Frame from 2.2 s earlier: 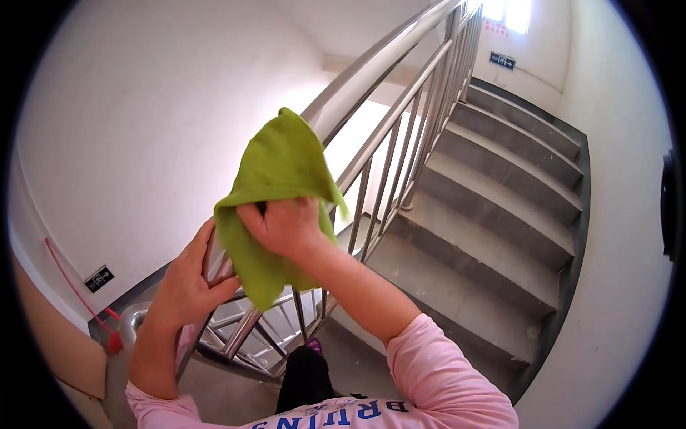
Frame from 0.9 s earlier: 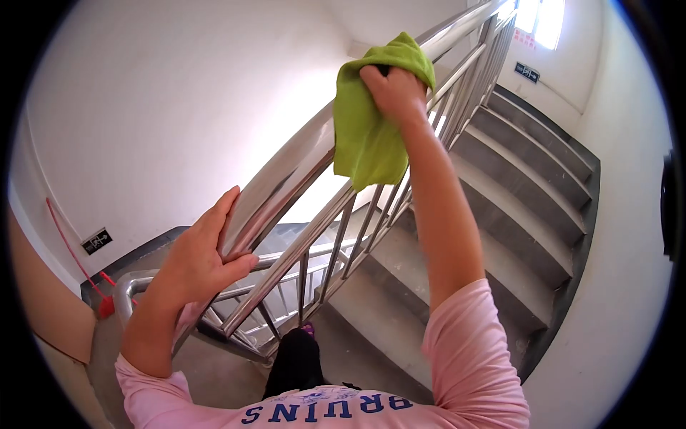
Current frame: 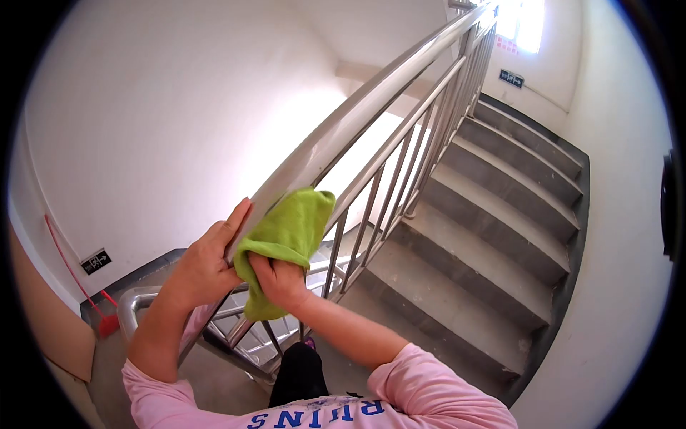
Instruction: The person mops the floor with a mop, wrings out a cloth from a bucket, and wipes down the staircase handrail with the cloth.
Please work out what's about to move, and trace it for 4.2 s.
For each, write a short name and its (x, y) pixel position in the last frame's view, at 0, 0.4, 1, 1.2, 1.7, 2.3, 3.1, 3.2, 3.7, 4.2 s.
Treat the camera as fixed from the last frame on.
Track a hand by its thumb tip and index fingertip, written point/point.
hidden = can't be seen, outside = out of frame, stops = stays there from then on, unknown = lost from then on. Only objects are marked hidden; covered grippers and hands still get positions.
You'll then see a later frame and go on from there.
green cleaning cloth: (285, 238) (289, 225) (337, 168) (354, 152) (362, 125) (357, 128) (390, 87) (391, 79) (416, 62) (387, 81)
left hand: (251, 268)/(243, 198) (253, 270)/(243, 201) (254, 269)/(242, 201) (250, 272)/(241, 203) (252, 270)/(238, 201) (311, 196)/(298, 156) (326, 176)/(303, 138) (329, 167)/(307, 132) (324, 157)/(305, 130) (319, 162)/(300, 130)
right hand: (249, 252)/(252, 229) (291, 179)/(280, 190) (351, 108)/(340, 123) (367, 90)/(355, 104) (364, 79)/(378, 82) (324, 141)/(329, 139) (370, 69)/(377, 76) (377, 60)/(383, 68) (408, 32)/(415, 38) (364, 69)/(382, 74)

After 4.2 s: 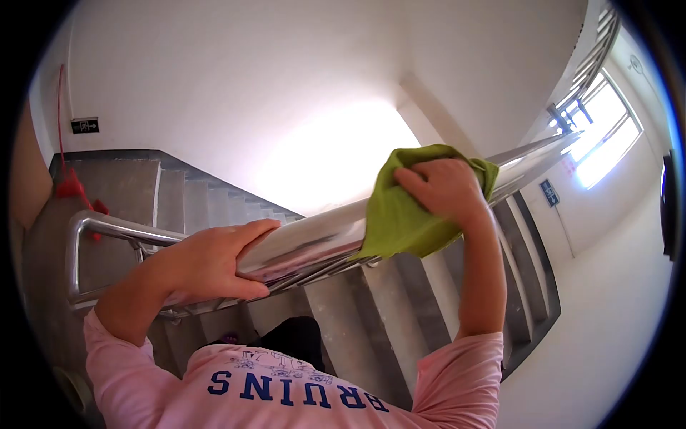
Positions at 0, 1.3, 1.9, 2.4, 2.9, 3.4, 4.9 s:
green cleaning cloth: (416, 204) (400, 213) (454, 197) (453, 200) (442, 205) (458, 188) (431, 205)
right hand: (401, 175)/(419, 186) (414, 212)/(412, 184) (475, 184)/(485, 160) (457, 210)/(494, 167) (445, 214)/(483, 183) (484, 160)/(513, 153) (450, 187)/(448, 181)

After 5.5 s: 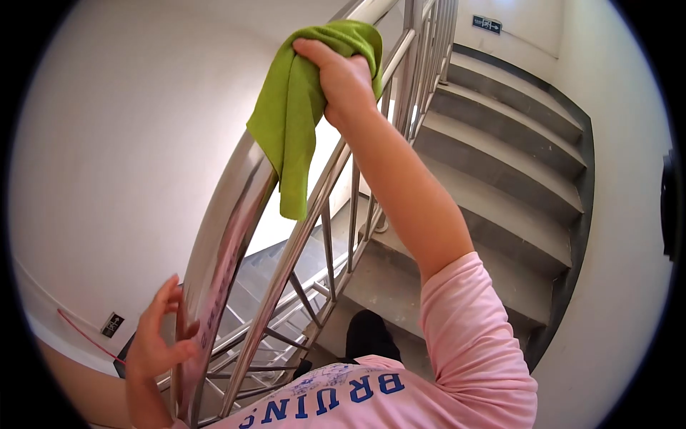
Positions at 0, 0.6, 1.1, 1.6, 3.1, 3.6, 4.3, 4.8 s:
green cleaning cloth: (302, 97) (353, 52) (363, 29) (378, 5) (335, 25) (365, 3) outside (379, 13)
left hand: (197, 347)/(170, 278) (303, 139)/(272, 106) (316, 110)/(278, 91) (311, 113)/(272, 93) (304, 120)/(275, 87) stops
right hand: (302, 41)/(306, 44) (321, 42)/(326, 33) (342, 3)/(356, 12) outside (310, 28)/(343, 33) outside outside outside

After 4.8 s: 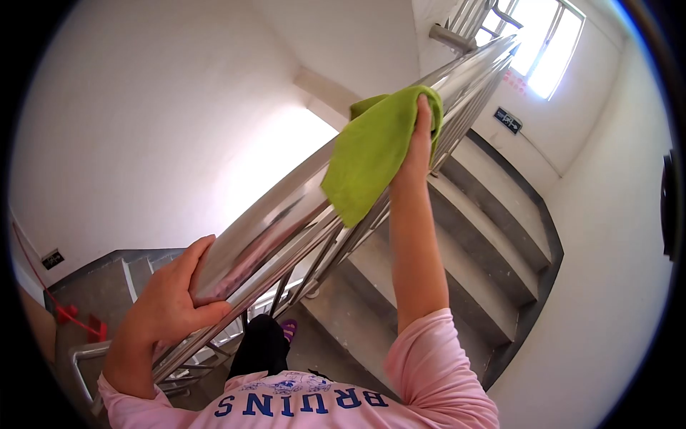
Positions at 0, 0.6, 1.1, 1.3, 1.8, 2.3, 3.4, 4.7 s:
green cleaning cloth: (377, 148) (390, 187) (396, 170) (381, 179) (340, 213) (284, 266) (373, 193) (319, 258)
right hand: (422, 99)/(399, 101) (391, 161)/(392, 158) (369, 167)/(383, 156) (350, 180)/(360, 174) (297, 231)/(309, 222) (248, 296)/(251, 273) (368, 168)/(380, 159) (337, 231)/(328, 231)

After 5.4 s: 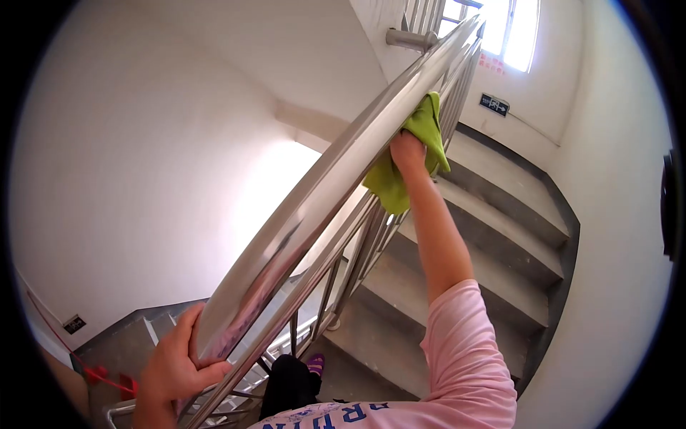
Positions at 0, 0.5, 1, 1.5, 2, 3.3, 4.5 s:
green cleaning cloth: (409, 150) (399, 162) (392, 181) (384, 193) (403, 189) (416, 160) (426, 139)
left hand: (227, 371)/(203, 308) (229, 370)/(204, 305) (236, 378)/(209, 313) (247, 382)/(216, 322) (256, 328)/(217, 264) (351, 207)/(316, 163) (340, 220)/(307, 172)
right hand: (388, 125)/(398, 124) (390, 133)/(393, 130) (375, 161)/(384, 154) (373, 169)/(382, 166) (382, 183)/(414, 144) (403, 166)/(395, 150) (417, 140)/(407, 125)

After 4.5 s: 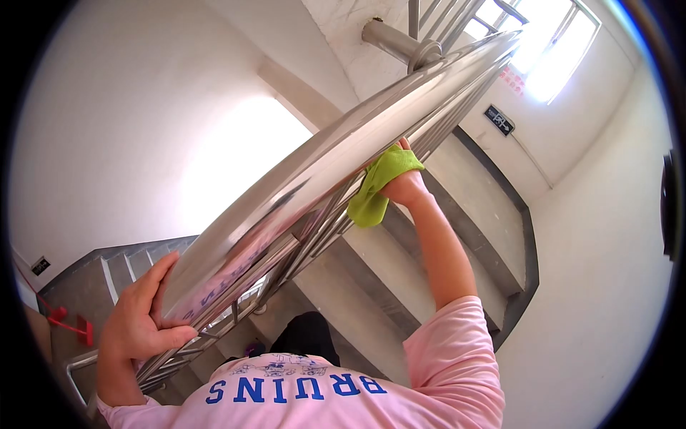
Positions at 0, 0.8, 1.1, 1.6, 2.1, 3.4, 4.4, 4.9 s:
green cleaning cloth: (382, 180) (408, 159) (419, 150) (430, 140) (437, 137) (452, 81) (305, 208) (412, 118)
right hand: (369, 178)/(364, 153) (401, 148)/(396, 134) (411, 137)/(406, 125) (427, 129)/(423, 114) (437, 120)/(436, 100) (450, 53)/(446, 51) (264, 214)/(254, 172) (379, 105)/(390, 78)

